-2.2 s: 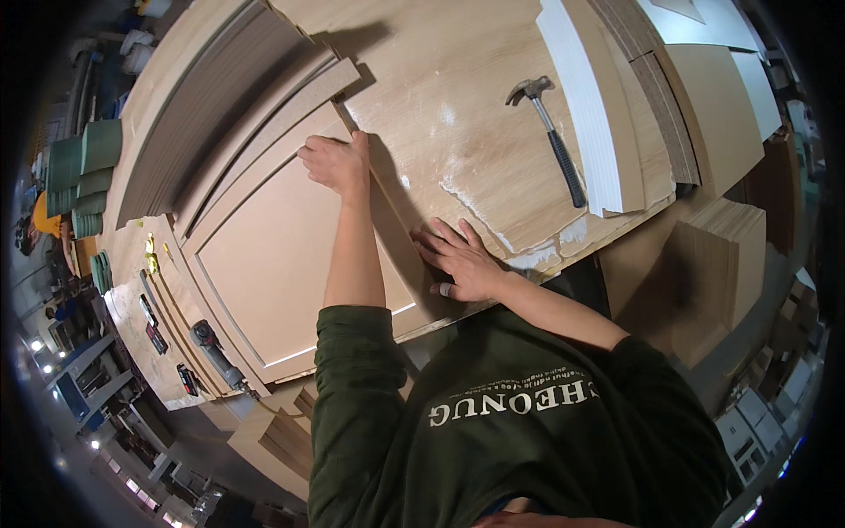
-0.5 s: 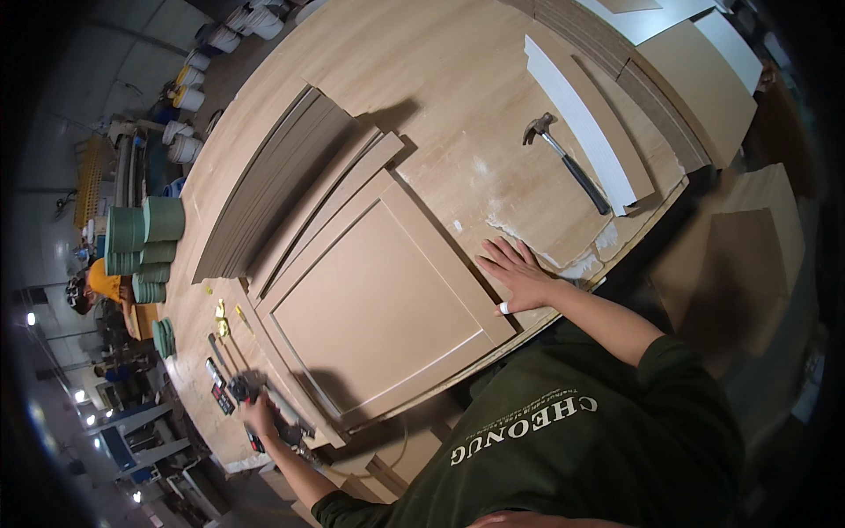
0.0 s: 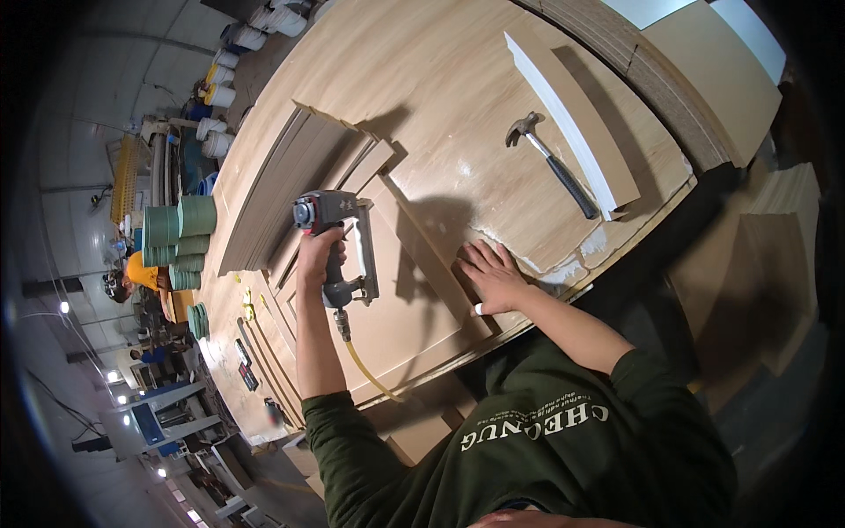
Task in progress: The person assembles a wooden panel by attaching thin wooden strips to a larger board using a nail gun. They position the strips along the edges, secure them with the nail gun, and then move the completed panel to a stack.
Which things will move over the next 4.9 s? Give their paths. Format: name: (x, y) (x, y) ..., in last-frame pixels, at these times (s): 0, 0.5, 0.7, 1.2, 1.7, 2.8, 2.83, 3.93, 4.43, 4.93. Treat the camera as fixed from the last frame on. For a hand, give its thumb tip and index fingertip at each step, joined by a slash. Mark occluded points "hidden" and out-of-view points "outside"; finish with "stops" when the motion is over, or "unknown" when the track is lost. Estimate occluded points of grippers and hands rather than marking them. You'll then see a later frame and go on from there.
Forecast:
gray pneumatic nail gun: (338, 242) (353, 231) (351, 230) (365, 274) (376, 275) (406, 322) (407, 322) (408, 352) (439, 366) (444, 365)
left hand: (340, 233)/(339, 232) (355, 219)/(356, 221) (355, 219)/(356, 221) (373, 269)/(373, 263) (385, 272)/(386, 265) (417, 325)/(410, 324) (417, 325)/(410, 325) (421, 358)/(414, 351) (449, 384)/(441, 371) (452, 382)/(444, 370)

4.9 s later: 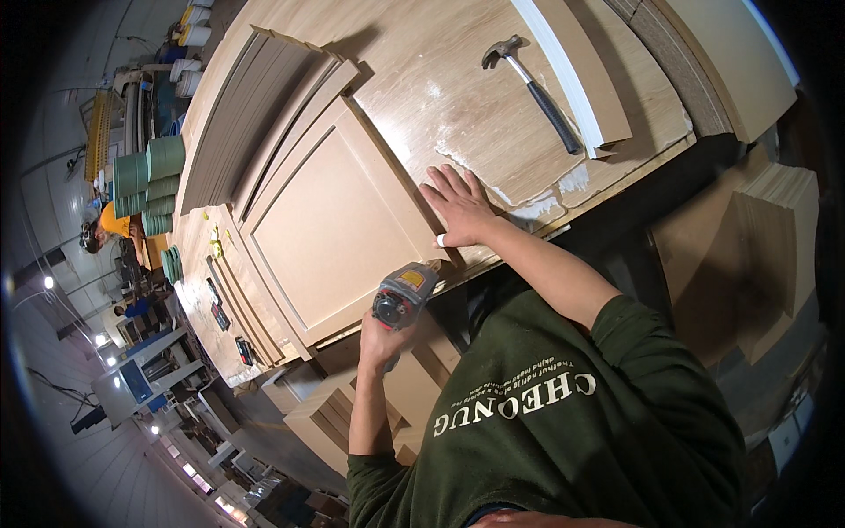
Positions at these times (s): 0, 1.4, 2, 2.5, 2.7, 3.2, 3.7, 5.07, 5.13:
gray pneumatic nail gun: (404, 300) (266, 346) (255, 353) stops
framed wooden panel: (335, 227) (334, 232) (383, 206) (362, 216) (333, 203) (303, 234) (204, 344) (122, 313) (124, 337)
left hand: (412, 319)/(405, 305) (283, 347)/(280, 347) (334, 281)/(314, 279) (339, 310)/(323, 307) (311, 311)/(290, 309) (244, 320)/(241, 299) (194, 353)/(182, 346) (155, 353)/(138, 357) (144, 368)/(126, 377)
right hand: (440, 241)/(425, 183) (422, 203)/(426, 159) (525, 163)/(537, 144) (491, 152)/(520, 143) (481, 133)/(510, 122) (467, 137)/(494, 112) (209, 319)/(181, 314) (158, 324)/(134, 335) (180, 302)/(183, 289)

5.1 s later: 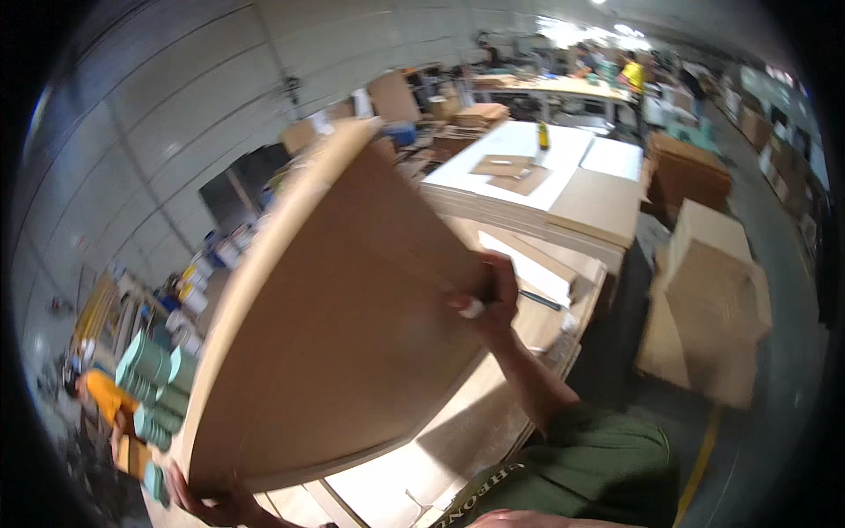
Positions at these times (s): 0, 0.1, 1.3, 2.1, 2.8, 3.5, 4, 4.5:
framed wooden panel: (337, 323) (322, 345) (329, 402) (373, 382) (420, 371) (661, 286) (649, 224) (599, 209)
left hand: (231, 483)/(187, 482) (218, 479)/(165, 478) (217, 467)/(181, 457) (253, 443)/(242, 437) (371, 445)/(373, 443) (601, 308)/(592, 319) (603, 236)/(594, 244) (588, 222)/(573, 212)
right hand: (414, 308)/(444, 263) (436, 298)/(466, 263) (413, 269)/(426, 207) (451, 341)/(455, 320) (516, 360)/(513, 358) (706, 317)/(703, 324) (689, 252)/(689, 258) (636, 241)/(650, 244)

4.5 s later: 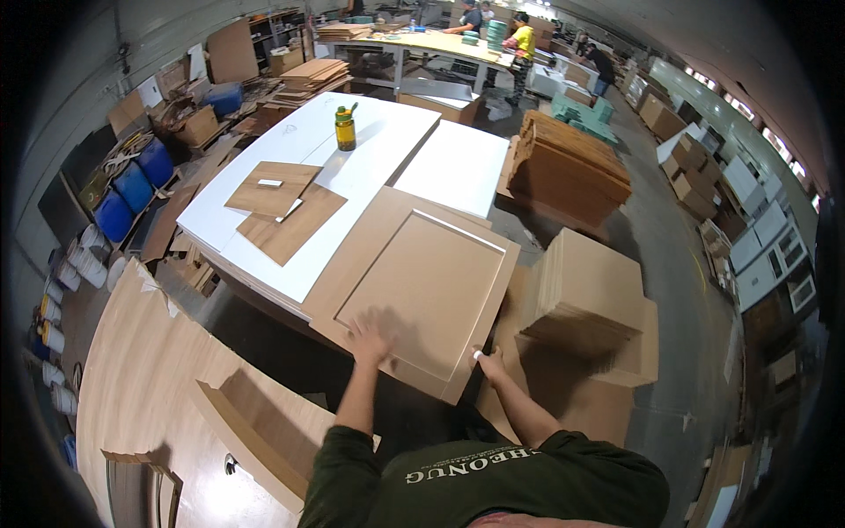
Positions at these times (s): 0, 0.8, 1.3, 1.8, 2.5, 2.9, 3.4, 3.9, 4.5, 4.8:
framed wooden panel: (425, 293) (446, 246) (444, 243) (443, 244) (430, 237) (417, 247) (447, 239) (453, 242) (451, 243) (431, 254)
left hand: (394, 330)/(373, 307) (373, 343)/(346, 339) (362, 340)/(343, 342) (361, 343)/(338, 344) (366, 346)/(339, 347) (376, 337)/(349, 342) (365, 339)/(341, 340) (379, 351)/(361, 354) (380, 355)/(363, 356) (387, 354)/(370, 354)
right hand: (479, 346)/(503, 341) (442, 293)/(461, 296) (430, 288)/(455, 292) (430, 294)/(452, 297) (441, 293)/(463, 295) (451, 292)/(464, 290) (445, 310)/(460, 293) (433, 293)/(459, 282) (437, 294)/(462, 286) (442, 296)/(458, 290)

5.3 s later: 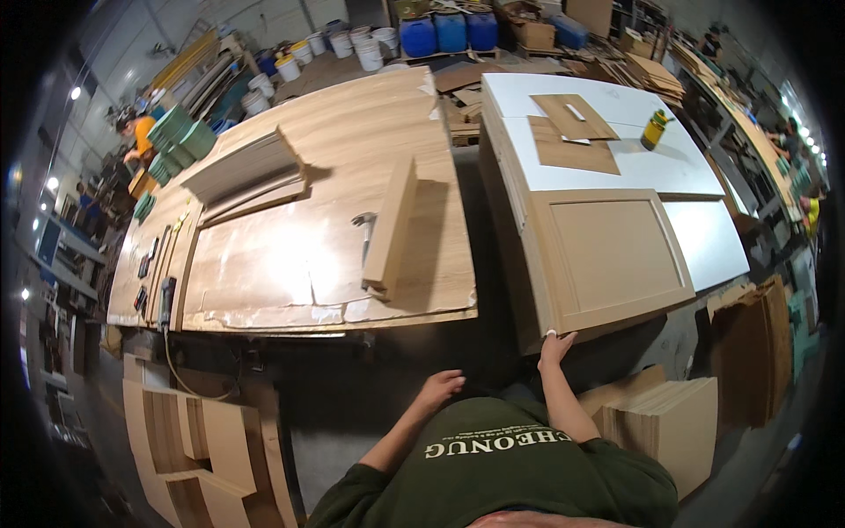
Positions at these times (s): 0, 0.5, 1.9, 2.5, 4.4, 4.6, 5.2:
plain wooden board: (231, 442) (231, 442) (231, 442) (231, 442) (230, 431) (210, 419) (207, 305)
left hand: (461, 379)/(459, 372) (347, 428)/(354, 429) (295, 463)/(301, 465) (239, 459)/(242, 458) (262, 482)/(272, 479) (245, 469)/(250, 463) (195, 379)/(198, 373)
right hand: (550, 328)/(572, 330) (368, 358)/(378, 365) (199, 324)/(207, 332) (174, 379)/(178, 380) (218, 416)/(223, 411) (182, 406)/(187, 399) (244, 320)/(255, 326)

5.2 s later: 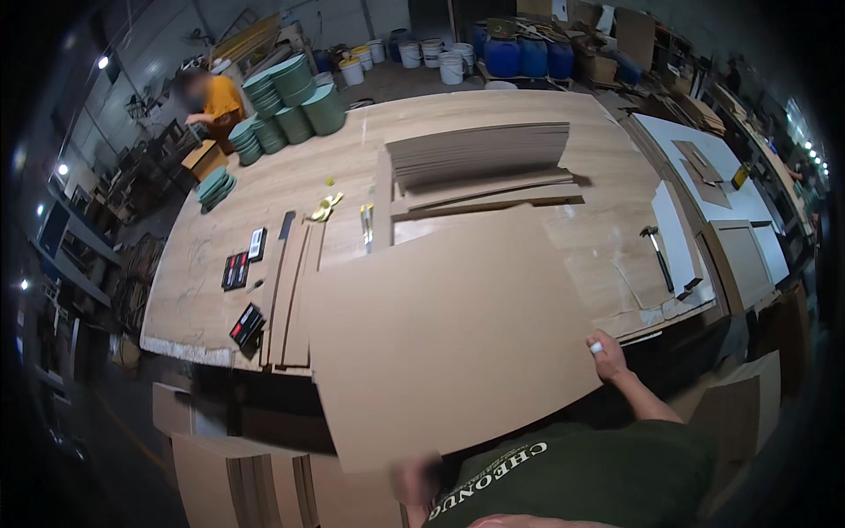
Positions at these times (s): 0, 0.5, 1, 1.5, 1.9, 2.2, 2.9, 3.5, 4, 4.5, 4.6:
plain wooden board: (449, 337) (520, 297) (511, 287) (509, 273) (510, 284) (508, 272) (443, 247) (413, 239) (399, 239) stops
thin wooden strip: (488, 191) (488, 191) (488, 191) (488, 191) (494, 197) (491, 205) (482, 229) (468, 219) stops
left hand: (432, 451)/(430, 440) (482, 395)/(486, 401) (436, 323)/(417, 305) (445, 312)/(426, 296) (443, 317)/(426, 298) (447, 314)/(428, 296) (446, 269)/(423, 255) (437, 242)/(425, 236) (435, 239)/(426, 234) (437, 241)/(422, 232) (439, 241)/(420, 228)
right hand: (590, 341)/(591, 347) (622, 330)/(626, 335) (600, 302)/(614, 286) (605, 286)/(617, 276) (510, 206)/(515, 186) (501, 208)/(501, 191) (487, 238)/(484, 220) (464, 243)/(457, 223) stops

